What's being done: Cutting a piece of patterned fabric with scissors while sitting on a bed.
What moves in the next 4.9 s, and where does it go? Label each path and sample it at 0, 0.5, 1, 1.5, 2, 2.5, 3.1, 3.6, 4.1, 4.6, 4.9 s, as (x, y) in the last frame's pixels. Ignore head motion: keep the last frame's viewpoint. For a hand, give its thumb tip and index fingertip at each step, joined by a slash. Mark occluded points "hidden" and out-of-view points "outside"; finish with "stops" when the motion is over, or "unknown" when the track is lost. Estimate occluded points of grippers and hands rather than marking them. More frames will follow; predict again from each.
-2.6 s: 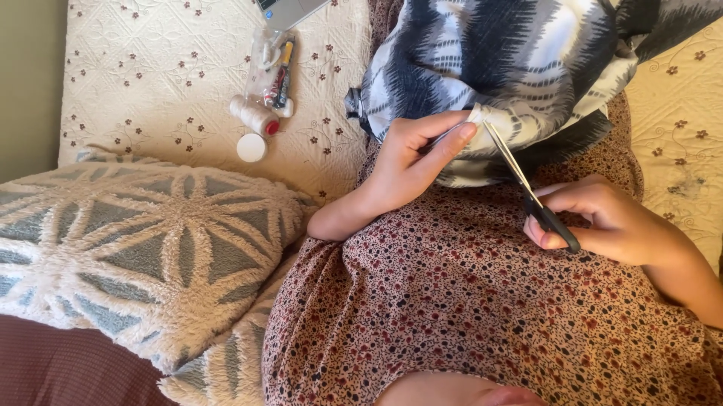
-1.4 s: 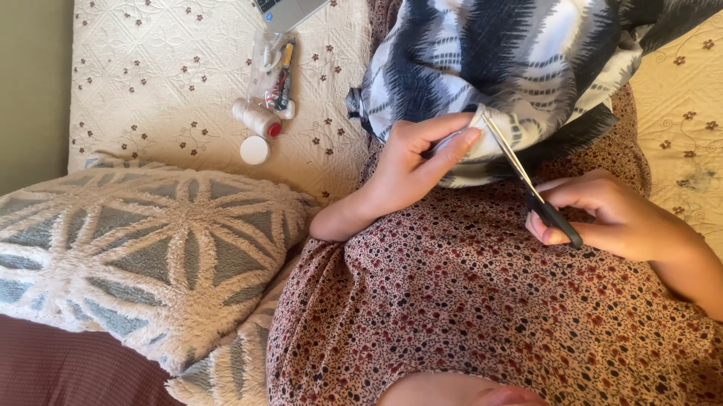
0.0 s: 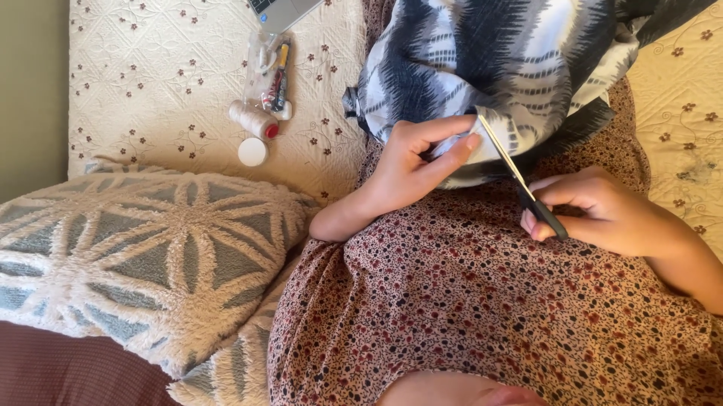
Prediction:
left hand: (474, 142)/(489, 124) (466, 137)/(478, 117) (479, 148)/(491, 140) (467, 142)/(479, 129) (473, 147)/(483, 134) (467, 145)/(479, 124) (467, 138)/(478, 124) (470, 134)/(478, 127) (467, 133)/(474, 143) (468, 135)/(482, 129) (464, 129)/(472, 133)
right hand: (532, 237)/(534, 241) (538, 244)/(544, 247) (533, 242)/(532, 240) (538, 245)/(545, 248) (540, 240)/(545, 242) (544, 244)/(548, 247) (540, 243)/(544, 245) (541, 238)/(542, 240) stops

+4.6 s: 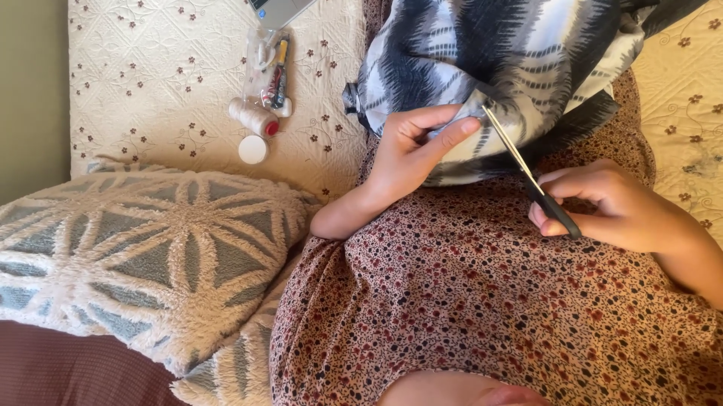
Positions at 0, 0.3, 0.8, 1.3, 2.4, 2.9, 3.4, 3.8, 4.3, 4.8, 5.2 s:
black-handled scissors: (535, 185) (535, 185) (532, 183) (534, 185) (533, 186) (531, 182) (536, 185) (536, 186) (538, 184) (534, 183) (595, 130)
left hand: (469, 131)/(483, 125) (465, 125)/(473, 129) (476, 134)/(487, 121) (466, 127)/(472, 114) (473, 133)/(485, 122) (474, 136)/(487, 122) (467, 128)/(474, 121) (476, 140)/(484, 130) (466, 127)/(474, 112) (474, 136)/(483, 124) (477, 140)/(484, 122)
right hand: (538, 233)/(538, 233) (541, 234)/(541, 235) (540, 228)/(534, 224) (541, 236)/(541, 236) (539, 235)/(536, 235) (539, 227)/(536, 229) (545, 236)/(550, 240) (543, 235)/(544, 236) (545, 236)/(550, 240) (542, 231)/(540, 235) (567, 201)/(557, 198)

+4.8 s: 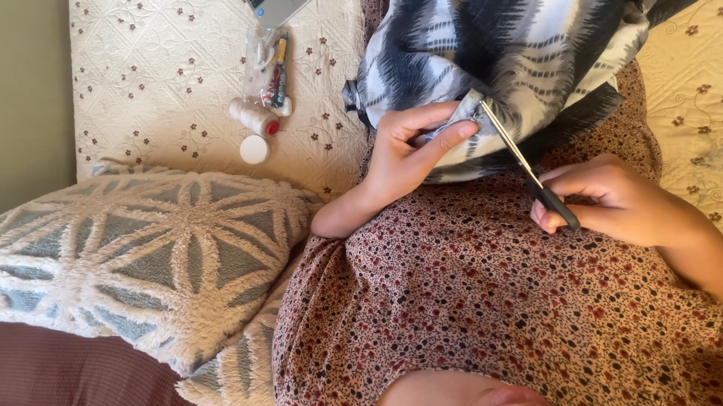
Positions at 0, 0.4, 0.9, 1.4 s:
black-handled scissors: (533, 179) (594, 124) (610, 114) (674, 91)
navy and white patterned fabric: (498, 72) (501, 73) (507, 71) (473, 57)
left hand: (469, 133)/(479, 121) (474, 137)/(481, 118) (482, 122)/(495, 111) (486, 124)/(499, 121)
right hand: (542, 227)/(540, 231) (567, 197)/(557, 194) (561, 175)/(559, 168) (624, 119)/(606, 109)

